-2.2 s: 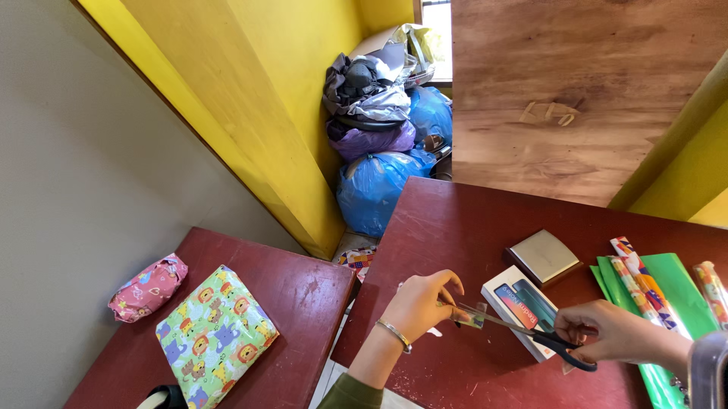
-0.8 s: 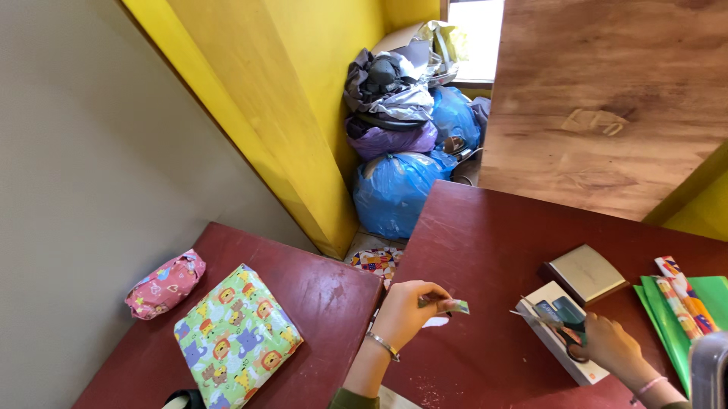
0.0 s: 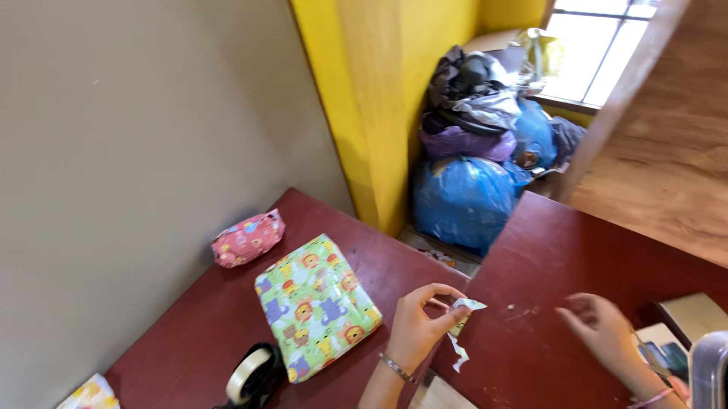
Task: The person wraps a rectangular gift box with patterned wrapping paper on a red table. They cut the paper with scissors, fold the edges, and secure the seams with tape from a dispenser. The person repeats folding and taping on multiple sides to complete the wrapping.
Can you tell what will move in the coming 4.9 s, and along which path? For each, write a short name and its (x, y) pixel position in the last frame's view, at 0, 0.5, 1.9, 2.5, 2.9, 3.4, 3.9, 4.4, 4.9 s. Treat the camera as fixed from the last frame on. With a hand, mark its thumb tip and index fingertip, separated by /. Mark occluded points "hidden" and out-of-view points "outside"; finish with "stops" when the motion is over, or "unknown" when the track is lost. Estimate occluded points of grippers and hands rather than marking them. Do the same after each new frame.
long strip of patterned paper: (460, 326) (333, 361) (311, 269) (322, 293) (321, 298) (335, 308) (364, 328) (448, 320) (577, 350)
left hand: (469, 307)/(463, 297) (330, 337)/(324, 333) (296, 310)/(310, 307) (290, 349)/(295, 352) (298, 346)/(305, 346) (319, 356)/(323, 354) (359, 359)/(362, 360) (445, 344)/(451, 342) (587, 361)/(575, 346)
right hand: (561, 312)/(571, 299) (364, 330)/(358, 311) (323, 234)/(323, 233) (352, 238)/(355, 237) (373, 245)/(373, 249) (340, 327)/(348, 327) (366, 340)/(366, 344) (462, 316)/(451, 326) (585, 328)/(571, 333)

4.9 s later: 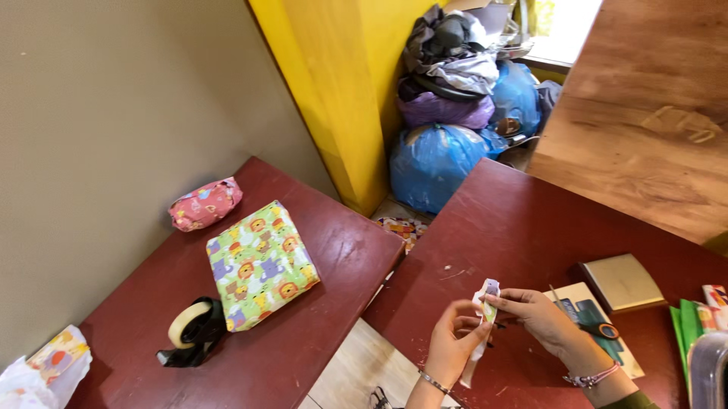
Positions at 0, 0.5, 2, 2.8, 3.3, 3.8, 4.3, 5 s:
long strip of patterned paper: (483, 318) (520, 317) (507, 316) (413, 286) (321, 286) (298, 310) (314, 291) (366, 274)
left hand: (485, 327)/(480, 314) (509, 347)/(522, 326) (504, 337)/(500, 336) (399, 350)/(398, 345) (297, 350)/(306, 346) (265, 356)/(279, 351) (278, 332)/(289, 323) (344, 308)/(328, 300)
right hand: (495, 298)/(484, 303) (525, 300)/(515, 306) (514, 311)/(500, 308) (412, 303)/(408, 291) (333, 287)/(328, 282) (300, 309)/(306, 295) (319, 281)/(324, 275) (357, 268)/(362, 265)

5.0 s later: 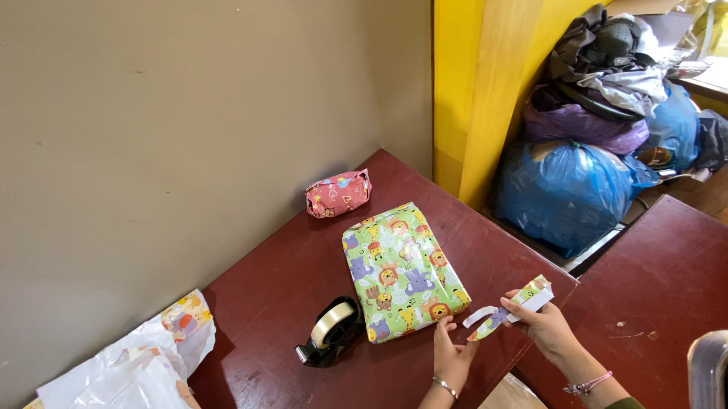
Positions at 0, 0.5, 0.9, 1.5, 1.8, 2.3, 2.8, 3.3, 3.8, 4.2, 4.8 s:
scissors with black and orange handles: outside outside outside outside outside outside outside outside (517, 389) (488, 377) (492, 382)
long strip of patterned paper: (512, 307) (536, 314) (539, 316) (531, 292) (501, 300) (519, 299) (512, 298) (520, 295) (512, 302) (506, 309) (500, 317)
left hand: (478, 338)/(452, 322) (516, 349)/(512, 331) (482, 336)/(484, 349) (467, 346)/(467, 343) (480, 353)/(481, 353) (522, 361)/(520, 355) (515, 362)/(510, 355) (482, 361)/(483, 356) (456, 361)/(457, 360) (446, 368)/(447, 366) (439, 371)/(442, 368)
right hand: (509, 301)/(508, 296) (532, 308)/(525, 303) (540, 306)/(537, 300) (568, 320)/(561, 332) (665, 374)/(659, 372) outside outside outside (525, 396)/outside (500, 390)/(505, 398) (504, 398)/(508, 402)

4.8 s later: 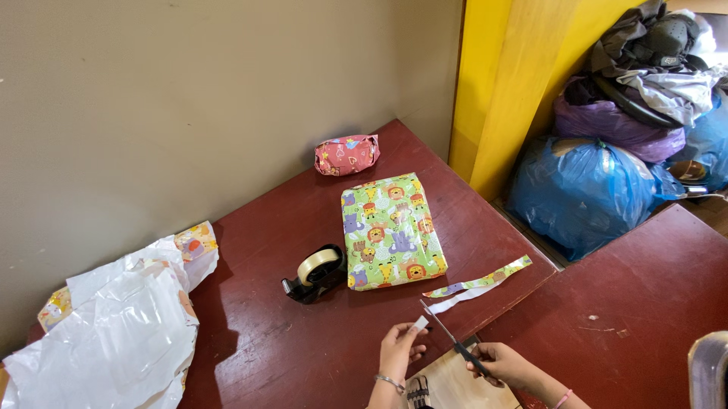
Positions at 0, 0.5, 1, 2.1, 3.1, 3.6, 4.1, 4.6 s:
scissors with black and orange handles: (458, 345) (492, 269) (491, 241) (485, 244) stops
long strip of patterned paper: (480, 284) (480, 284) (480, 284) (511, 315) (491, 273) (473, 273) (444, 270) (423, 270)
small patterned paper scrap: (420, 325) (328, 318) (323, 331) stops
left hand: (413, 329)/(417, 328) (305, 321)/(283, 321) (372, 287)/(361, 272) (498, 333)/(492, 321) (467, 280)/(472, 290) (406, 279)/(412, 282) (373, 274)/(375, 275) (356, 272)/(358, 270)
right hand: (468, 362)/(472, 368) (496, 292)/(508, 295) (509, 258)/(519, 256) (540, 309)/(546, 303) (529, 263)/(532, 258) (541, 262)/(545, 263) (523, 261)/(522, 262) (503, 256)/(499, 254)

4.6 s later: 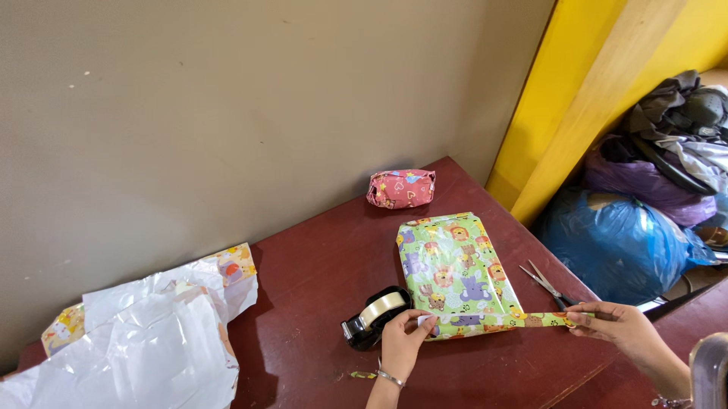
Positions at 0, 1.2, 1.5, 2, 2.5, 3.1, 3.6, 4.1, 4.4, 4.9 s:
long strip of patterned paper: (503, 322) (447, 275) (450, 269) (462, 262) (482, 293) (491, 298) (494, 274) (491, 257) (505, 244) (497, 251)
box wrapped in green animal-print paper: (457, 274) (457, 274) (458, 274) (463, 253) (483, 268) (488, 284) (492, 277) (498, 287) (509, 287) (505, 289)
black tape dispenser: (377, 318) (363, 304) (372, 301) stops
left hand: (434, 319)/(432, 315) (393, 280)/(390, 281) (401, 281)/(401, 280) (406, 279)/(405, 280) (414, 312)/(415, 315) (418, 305)/(423, 303) (419, 274)/(418, 264) (411, 278)/(414, 265) (426, 252)/(425, 241) (416, 250)/(418, 247)
right hand: (580, 313)/(570, 309) (497, 264)/(494, 267) (496, 253)/(490, 257) (518, 239)/(517, 243) (552, 270)/(552, 272) (574, 283)/(567, 284) (582, 272)/(576, 273) (578, 233)/(568, 240) (596, 234)/(588, 234) (588, 267)/(588, 256)

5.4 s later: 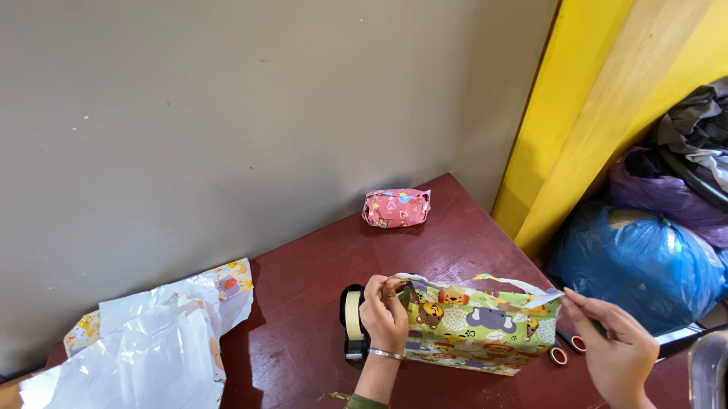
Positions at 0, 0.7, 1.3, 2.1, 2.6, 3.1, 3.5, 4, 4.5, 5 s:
long strip of patterned paper: (480, 283) (485, 290) (487, 303) (490, 307) (499, 306) (498, 307) (505, 304) (506, 304) (502, 306) (500, 297)
box wrapped in green animal-print paper: (479, 326) (478, 326) (475, 332) (481, 339) (488, 339) (487, 338) (496, 336) (499, 336) (494, 337) (492, 332)
left hand: (391, 282)/(385, 277) (395, 290)/(387, 285) (397, 296)/(399, 301) (386, 326)/(389, 318) (412, 337)/(407, 325) (404, 331)/(397, 323) (421, 335)/(414, 322) (422, 326)/(422, 314) (442, 326)/(422, 314) (461, 315)/(422, 311)
right hand: (573, 305)/(577, 296) (567, 312)/(566, 302) (552, 304)/(547, 296) (580, 310)/(568, 303) (582, 315)/(570, 305) (583, 311)/(573, 302) (584, 310)/(574, 301) (585, 310)/(576, 301) (582, 315)/(572, 306) (556, 310)/(572, 309)

